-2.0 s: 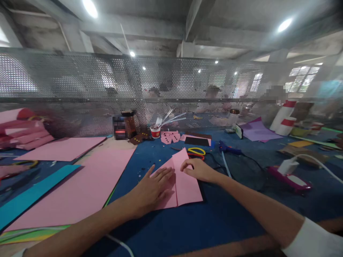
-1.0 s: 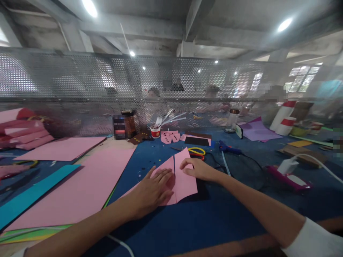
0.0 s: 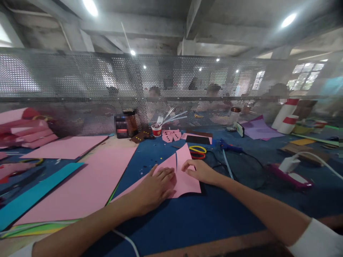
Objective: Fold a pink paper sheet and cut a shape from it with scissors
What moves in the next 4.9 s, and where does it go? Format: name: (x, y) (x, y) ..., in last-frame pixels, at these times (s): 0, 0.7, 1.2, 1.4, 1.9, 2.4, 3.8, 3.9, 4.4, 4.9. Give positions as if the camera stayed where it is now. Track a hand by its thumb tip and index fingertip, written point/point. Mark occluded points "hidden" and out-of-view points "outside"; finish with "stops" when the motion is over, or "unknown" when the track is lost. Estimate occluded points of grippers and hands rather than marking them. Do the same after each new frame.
pink paper sheet with diagonal fold: (160, 177) (160, 173) (160, 173) (159, 174) (159, 172) (160, 172) (160, 171) stops
wide pink paper strip: (186, 172) (186, 167) (186, 167) (186, 167) (186, 167) (186, 167) (186, 165) (186, 164) (184, 160) (185, 160)

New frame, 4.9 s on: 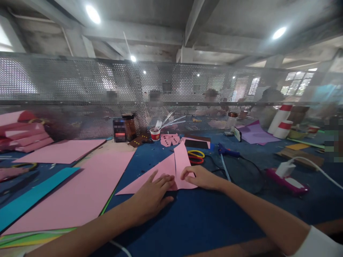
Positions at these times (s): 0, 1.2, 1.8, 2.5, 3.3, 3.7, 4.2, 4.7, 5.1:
pink paper sheet with diagonal fold: (158, 174) (158, 174) (158, 175) (159, 175) (157, 175) (155, 174) (144, 179) stops
wide pink paper strip: (183, 165) (183, 165) (184, 165) (184, 165) (180, 162) (179, 156) (173, 164) stops
left hand: (173, 198)/(178, 184) (172, 198)/(177, 188) (171, 197)/(179, 188) (171, 198)/(179, 189) (172, 198)/(180, 187) (172, 191)/(176, 178) (169, 178)/(167, 175) (164, 176)/(164, 177) (165, 176)/(168, 173)
right hand: (188, 178)/(181, 180) (189, 180)/(181, 182) (189, 181)/(182, 183) (191, 184)/(183, 186) (190, 179)/(182, 182) (189, 177)/(182, 180) (185, 186)/(178, 190) (184, 178)/(179, 181) (184, 173)/(180, 173)

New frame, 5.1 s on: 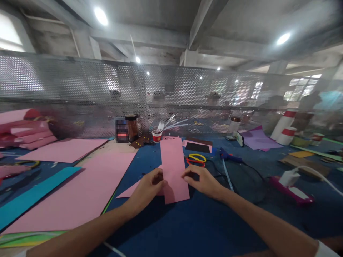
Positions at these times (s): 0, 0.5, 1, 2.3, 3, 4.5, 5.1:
wide pink paper strip: (174, 169) (175, 179) (176, 186) (178, 185) (178, 187) (176, 190) (176, 190)
black card: (198, 148) (198, 148) (198, 148) (198, 148) (194, 147) (171, 163) (173, 165)
narrow pink paper strip: (191, 143) (191, 143) (191, 143) (191, 143) (191, 143) hidden (197, 147)
left hand: (167, 181)/(170, 177) (163, 184)/(169, 184) (162, 187)/(168, 187) (163, 183)/(168, 178) (163, 182)/(169, 180) (163, 170)/(160, 174) (163, 170)/(160, 174)
right hand: (186, 178)/(182, 178) (190, 168)/(188, 167) (191, 167)/(190, 157) (197, 161)/(195, 157) (200, 152)/(197, 145) (179, 151)/(178, 152) (198, 145)/(199, 144)

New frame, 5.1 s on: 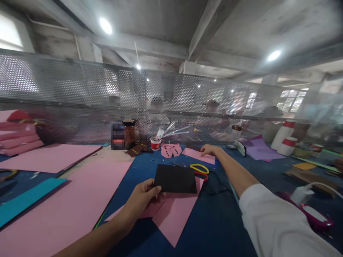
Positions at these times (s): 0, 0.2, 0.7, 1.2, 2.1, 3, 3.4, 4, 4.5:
black card: (176, 179) (175, 179) (175, 179) (176, 177) (177, 175) (172, 178) (159, 177) (159, 182) (155, 168)
blue and brown cards: (206, 152) (206, 152) (207, 154) (201, 148) (200, 149) (217, 119) (182, 175) (177, 182) (170, 167)
left hand: (164, 185)/(160, 190) (164, 186)/(160, 190) (165, 185)/(160, 190) (166, 184)/(160, 189) (167, 183)/(161, 189) (162, 185)/(159, 189) (160, 184)/(160, 187) (156, 185)/(154, 171) (143, 167)/(151, 169)
right hand: (200, 154)/(200, 153) (199, 155)/(200, 154) (198, 150)/(199, 149) (196, 148)/(197, 147) (196, 152)/(200, 150) (222, 111)/(225, 110) (177, 159)/(180, 160) (177, 175)/(171, 166) (172, 165)/(169, 165)

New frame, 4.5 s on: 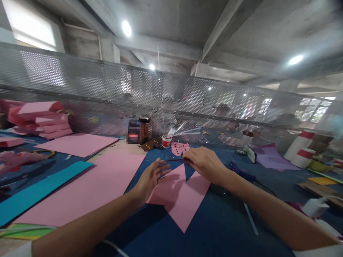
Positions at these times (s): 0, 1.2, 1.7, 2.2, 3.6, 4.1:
wide pink paper strip: (189, 198) (189, 198) (189, 198) (189, 198) (190, 199) (195, 192)
black card: (174, 160) (158, 166) (124, 155) (127, 149) (129, 153) (129, 153)
blue and brown cards: (186, 161) (181, 166) (145, 159) (144, 151) (148, 152) (148, 152)
left hand: (161, 159)/(167, 162) (152, 162)/(148, 152) (123, 149)/(119, 146) (122, 141)/(118, 140) (174, 196)/(183, 183) (176, 192)/(182, 178)
right hand: (187, 161)/(184, 160) (171, 153)/(173, 151) (178, 159)/(178, 153) (189, 164)/(186, 159) (201, 189)/(192, 179) (206, 173)/(202, 167)

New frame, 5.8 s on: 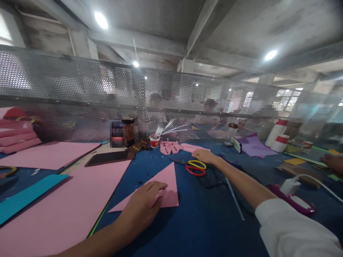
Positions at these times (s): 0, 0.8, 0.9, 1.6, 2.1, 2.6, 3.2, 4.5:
pink paper sheet with diagonal fold: (160, 187) (159, 188) (161, 187) (145, 163) (146, 168) (157, 172) (166, 169) (172, 188)
left hand: (160, 195)/(168, 188) (146, 192)/(156, 174) (146, 188)/(156, 173) (138, 163)/(137, 155) (140, 166)/(140, 157) (147, 171)/(147, 162) (163, 194)/(158, 165) (154, 178)/(161, 179)

